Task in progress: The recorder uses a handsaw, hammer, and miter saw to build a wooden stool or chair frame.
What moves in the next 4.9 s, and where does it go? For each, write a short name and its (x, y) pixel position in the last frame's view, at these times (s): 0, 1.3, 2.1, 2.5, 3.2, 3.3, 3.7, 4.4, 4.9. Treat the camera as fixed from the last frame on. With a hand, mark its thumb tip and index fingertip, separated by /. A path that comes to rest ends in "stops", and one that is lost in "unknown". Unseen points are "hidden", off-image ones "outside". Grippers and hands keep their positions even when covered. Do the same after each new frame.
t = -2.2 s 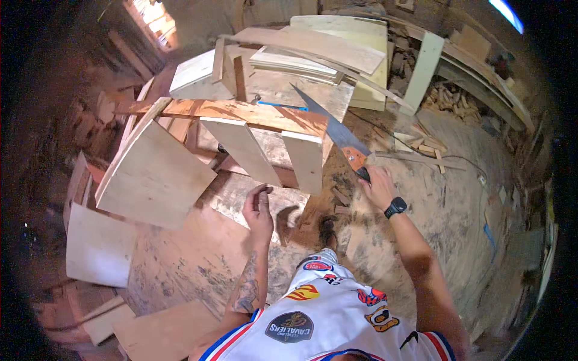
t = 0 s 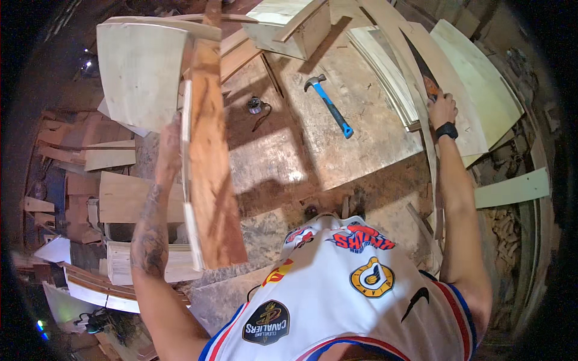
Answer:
handsaw with orange and black handle: (426, 76) (436, 93) stops
claw hammer with blue and black handle: (329, 104) (330, 100) (388, 111) (381, 112) (398, 137) (397, 145) (395, 180) (358, 177) (359, 184)
wooden chair frame with plywood slats: (194, 135) (247, 128) (273, 126) stops
small metal nail: hidden hidden hidden hidden hidden hidden hidden (359, 103) (348, 140)
left hand: (175, 124)/(187, 142) (268, 114)/(264, 125) (289, 110)/(282, 113) (324, 122)/(322, 117) (356, 120)/(362, 116) (353, 121)/(361, 117) (352, 123)/(354, 122) (357, 108)/(360, 103) (348, 138)/(349, 135)
right hand: (426, 97)/(435, 94) (319, 132)/(328, 116) (387, 139)/(395, 142) (378, 137)/(382, 138) (395, 160)/(397, 168) (392, 169)/(394, 176) (387, 202)/(389, 211) (355, 202)/(356, 210) (358, 210)/(355, 218)

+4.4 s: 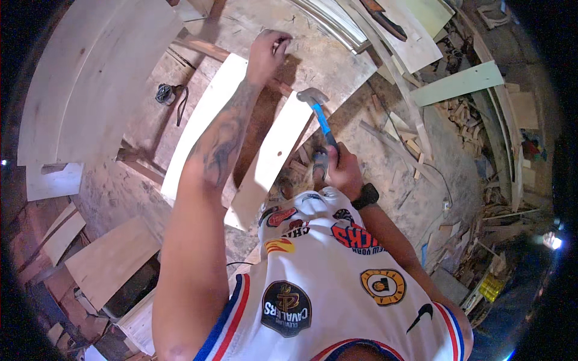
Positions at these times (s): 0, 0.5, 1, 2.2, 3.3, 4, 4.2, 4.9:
claw hammer with blue and black handle: (323, 123) (325, 129) (340, 126) (320, 125) (322, 125) (366, 140) (330, 128) (329, 135)
wooden chair frame with plywood slats: (188, 117) (188, 117) (188, 117) (188, 117) (198, 104) (197, 106) stops
small metal nail: (287, 39) (291, 85) (296, 95) (294, 95) hidden hidden hidden hidden
left hand: (287, 45)/(288, 39) (291, 83)/(290, 79) (296, 91)/(295, 88) (293, 95)/(292, 89) (289, 100)/(294, 75) (289, 100)/(294, 76) (289, 99)/(293, 76) (290, 91)/(294, 70)
right hand: (330, 149)/(334, 157) (335, 156)/(334, 165) (345, 157)/(338, 166) (336, 161)/(335, 166) (334, 162)/(333, 160) (351, 173)/(340, 169) (336, 165)/(334, 161) (338, 166)/(338, 169)

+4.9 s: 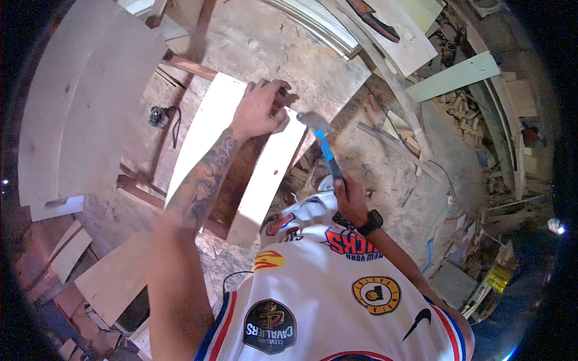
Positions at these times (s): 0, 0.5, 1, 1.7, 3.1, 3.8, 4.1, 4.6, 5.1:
claw hammer with blue and black handle: (325, 148) (316, 163) (309, 169) (334, 165) (355, 165) (344, 126) (341, 127) (323, 126) (312, 125)
wooden chair frame with plywood slats: (188, 131) (181, 146) stops
small metal nail: hidden hidden (280, 61) (279, 119) (258, 120) (268, 117) stops
left hand: (282, 107)/(284, 85) (279, 62)/(273, 62) (283, 64)/(280, 56) (280, 121)/(275, 119) (262, 118)/(260, 116) (268, 117)/(265, 113) (273, 121)/(271, 116) stops
right hand: (336, 179)/(337, 181) (333, 183)/(336, 176) (327, 186)/(330, 174) (351, 182)/(350, 179) (364, 187)/(363, 187) (362, 152)/(363, 154) (357, 154)/(358, 155) (349, 153)/(349, 149) (339, 146)/(343, 141)

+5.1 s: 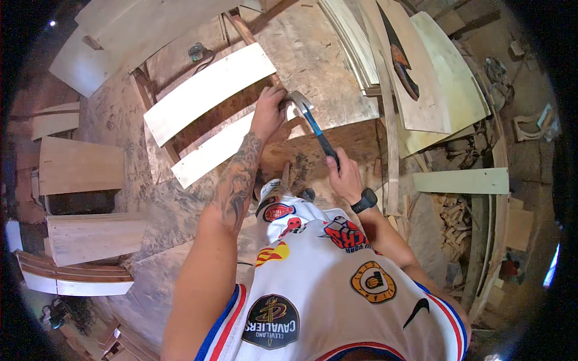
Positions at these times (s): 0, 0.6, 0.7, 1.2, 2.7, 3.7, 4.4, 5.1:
claw hammer with blue and black handle: (314, 125) (314, 125) (318, 124) (319, 123) (346, 148) (322, 124) (326, 125) (324, 114)
wooden chair frame with plywood slats: (201, 79) (201, 79) (201, 79) (201, 79) (206, 88) stops
right hand: (328, 157)/(334, 158) (331, 156)/(338, 156) (332, 155)/(339, 155) (334, 155)/(341, 154) (336, 164)/(339, 152) (338, 159)/(338, 152) (335, 151)/(338, 146) (337, 150)/(339, 144)

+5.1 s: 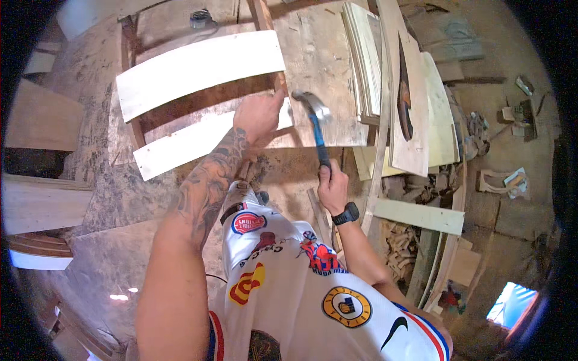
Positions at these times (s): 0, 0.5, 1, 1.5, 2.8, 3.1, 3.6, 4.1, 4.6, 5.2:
claw hammer with blue and black handle: (317, 130) (310, 132) (301, 131) (278, 167) (294, 155) (285, 157) (201, 158) (198, 152) (172, 159) (153, 159)
left hand: (273, 109)/(274, 99) (273, 104)/(275, 95) (273, 104)/(272, 98) (291, 80)/(290, 76) (139, 156)/(139, 151) (147, 154)/(147, 147) (143, 154)/(141, 148) (148, 153)/(145, 148) (149, 150)/(140, 142) (153, 146)/(136, 136)
right hand: (320, 171)/(323, 165) (321, 168)/(324, 170) (312, 165)/(312, 167) (294, 194)/(299, 192) (293, 186)/(294, 188) (283, 192)/(283, 202) (213, 201)/(225, 202) (212, 197)/(226, 202) (191, 206)/(209, 208) (179, 206)/(192, 206)

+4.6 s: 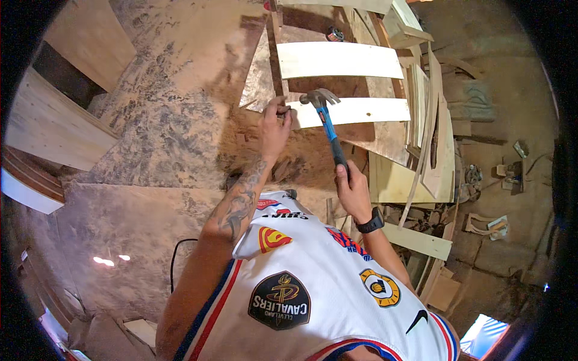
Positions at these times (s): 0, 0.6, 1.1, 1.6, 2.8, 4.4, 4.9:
claw hammer with blue and black handle: (328, 126) (320, 119) (313, 127) (327, 138) (318, 132) (298, 94) (288, 85)
left hand: (289, 111)/(285, 101) (289, 111)/(279, 95) (290, 112)/(280, 97) (300, 58)/(293, 42) (312, 61)/(308, 43) (264, 87)/(261, 80) (277, 101)/(272, 104)
right hand: (339, 165)/(341, 172) (337, 161)/(344, 164) (336, 164)/(343, 166) (342, 174)/(350, 179) (338, 166)/(340, 173) (323, 105)/(327, 98) (305, 69)/(305, 65)

